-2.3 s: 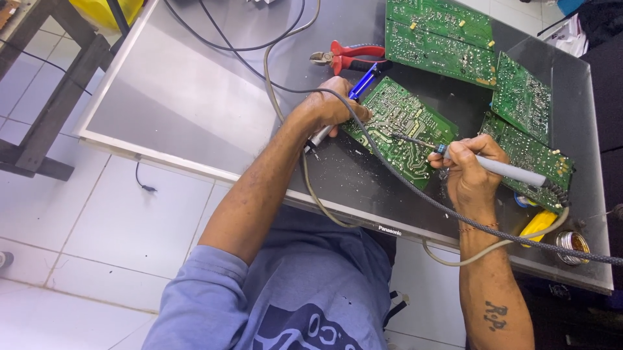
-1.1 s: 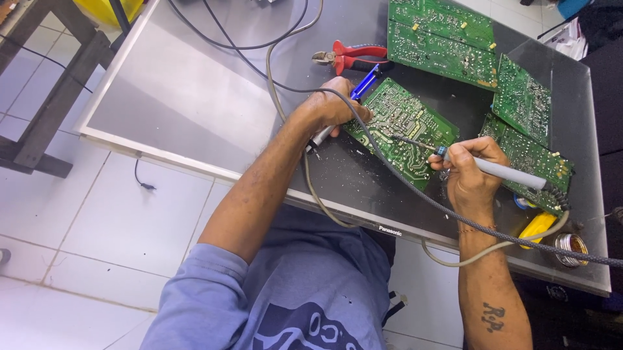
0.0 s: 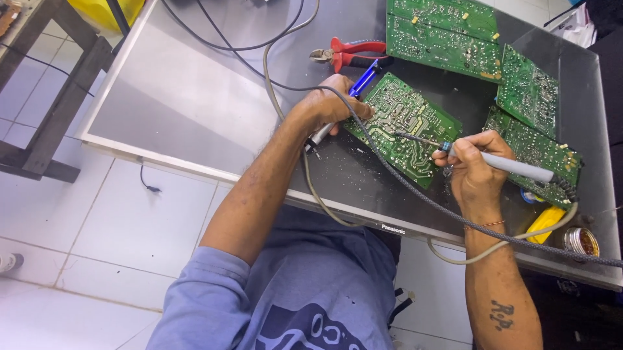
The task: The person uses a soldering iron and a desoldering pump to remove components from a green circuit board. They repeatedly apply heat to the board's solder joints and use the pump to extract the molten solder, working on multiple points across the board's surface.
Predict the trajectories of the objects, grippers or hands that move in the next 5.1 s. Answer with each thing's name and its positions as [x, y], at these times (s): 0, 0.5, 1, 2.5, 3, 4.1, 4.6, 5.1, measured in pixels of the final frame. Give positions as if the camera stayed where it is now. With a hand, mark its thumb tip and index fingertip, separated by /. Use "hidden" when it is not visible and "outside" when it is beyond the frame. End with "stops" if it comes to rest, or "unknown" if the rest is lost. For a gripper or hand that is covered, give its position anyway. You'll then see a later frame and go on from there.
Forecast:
left hand: [374, 115]/[357, 105] [373, 114]/[355, 101] [366, 115]/[357, 109] [366, 115]/[358, 110] [364, 116]/[356, 111] stops
right hand: [459, 142]/[460, 150] [459, 141]/[459, 148] [457, 138]/[461, 142] [457, 142]/[465, 149] [456, 143]/[464, 152] [458, 140]/[463, 150] [447, 148]/[459, 150] [456, 142]/[465, 148]

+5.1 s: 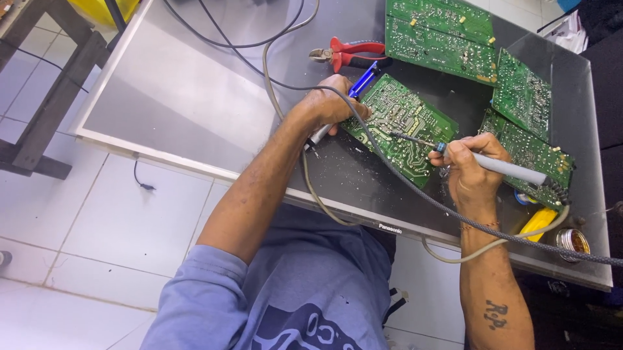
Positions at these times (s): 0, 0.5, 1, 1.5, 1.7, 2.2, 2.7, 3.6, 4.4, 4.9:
grey soldering iron: [477, 159] [477, 160] [467, 175] [465, 177] [463, 180] [455, 186] [467, 175] [479, 164] [471, 170] [476, 167]
left hand: [360, 117]/[356, 112] [371, 114]/[351, 108] [362, 114]/[355, 111] [360, 114]/[355, 109] [362, 113]/[354, 109] [361, 112]/[356, 108] [373, 111]/[354, 102] [371, 108]/[355, 89] [364, 108]/[359, 103] [369, 108]/[358, 101]
right hand: [453, 143]/[462, 149] [454, 144]/[459, 151] [440, 155]/[450, 159] [438, 155]/[450, 163] [438, 158]/[448, 164] [424, 164]/[439, 168] [444, 153]/[447, 156] [454, 145]/[455, 153] [446, 150]/[454, 156] [455, 148]/[457, 156]

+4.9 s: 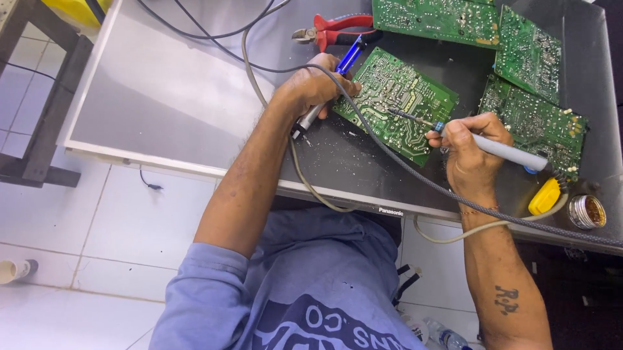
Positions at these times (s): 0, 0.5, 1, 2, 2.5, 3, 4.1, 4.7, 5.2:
grey soldering iron: [477, 141] [476, 142] [482, 139] [499, 130] [498, 121] [469, 163] [468, 152] [473, 131] [472, 132]
blue and silver desoldering pump: [328, 87] [328, 88] [328, 90] [329, 90] [323, 93] [318, 95] [316, 106] stops
green circuit board with wide traces: [395, 104] [394, 103] [389, 109] [390, 107] [387, 103] [386, 103] [378, 94] stops
left hand: [359, 89]/[347, 82] [359, 86]/[345, 84] [354, 92]/[343, 90] [361, 94]/[344, 96] [351, 96]/[339, 88] [356, 91]/[334, 109] [348, 107]/[334, 101] [348, 106]/[329, 103] [350, 104]/[329, 103]
right hand: [453, 123]/[456, 130] [451, 124]/[458, 129] [463, 126]/[463, 135] [477, 125]/[479, 113] [478, 107]/[484, 117] [456, 140]/[460, 142] [453, 134]/[452, 134] [452, 116]/[455, 126] [451, 118]/[454, 125]

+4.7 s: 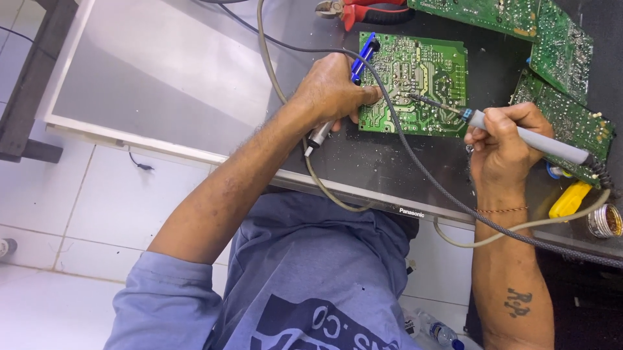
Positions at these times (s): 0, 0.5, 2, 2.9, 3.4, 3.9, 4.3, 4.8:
grey soldering iron: [511, 132] [510, 134] [507, 136] [524, 137] [551, 142] [575, 112] [569, 89] [581, 54]
blue and silver desoldering pump: [342, 93] [341, 94] [342, 93] [338, 89] [340, 75] [339, 78] [339, 66] [353, 49]
green circuit board with wide traces: [413, 85] [414, 85] [414, 85] [416, 84] [424, 79] [430, 82] [442, 67] [455, 42]
left hand: [378, 96]/[358, 91] [380, 94]/[357, 91] [381, 93]/[360, 91] [384, 86]/[361, 49] [375, 68]/[367, 54] [379, 60]/[372, 64] [369, 46]/[374, 49] outside/[386, 15]
right hand: [490, 114]/[491, 126] [488, 116]/[490, 124] [485, 117]/[488, 126] [516, 113]/[509, 118] [546, 117]/[538, 121] [601, 104]/[583, 69] [513, 71]/[584, 43] [531, 26]/outside

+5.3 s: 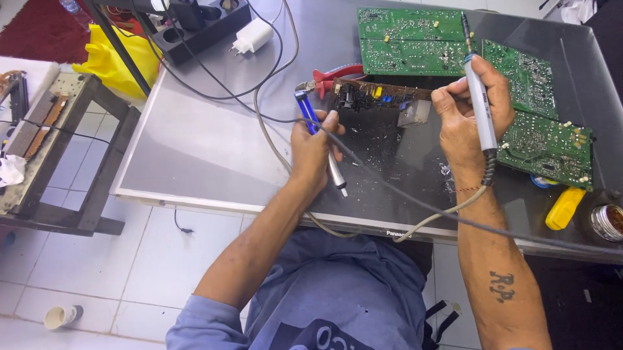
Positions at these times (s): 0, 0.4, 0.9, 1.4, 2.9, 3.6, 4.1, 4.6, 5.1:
grey soldering iron: [478, 95] [465, 124] [420, 171] [468, 125] [458, 134] [458, 134] [455, 129] [456, 138] [454, 138]
blue and silver desoldering pump: [320, 139] [310, 143] [297, 155] [296, 144] [312, 132] [312, 131] [307, 124] [311, 123] [313, 121]
green circuit board with wide traces: [385, 97] [376, 112] [367, 128] [363, 128] [371, 127] [376, 126] [374, 131] [378, 138] [378, 138]
left hand: [334, 114]/[323, 115] [319, 100]/[324, 119] [322, 138]/[319, 134] [320, 139]/[313, 139] [333, 120]/[325, 120] [336, 119]/[330, 118] [335, 119]/[329, 112] [336, 111]/[331, 109] [339, 112]/[332, 110]
right hand: [436, 85]/[472, 60] [424, 120]/[458, 92] [400, 170]/[410, 151] [487, 116]/[452, 108] [439, 126]/[442, 129] [438, 127]/[439, 128] [431, 123]/[433, 123] [437, 129]/[436, 130] [433, 131]/[433, 131]

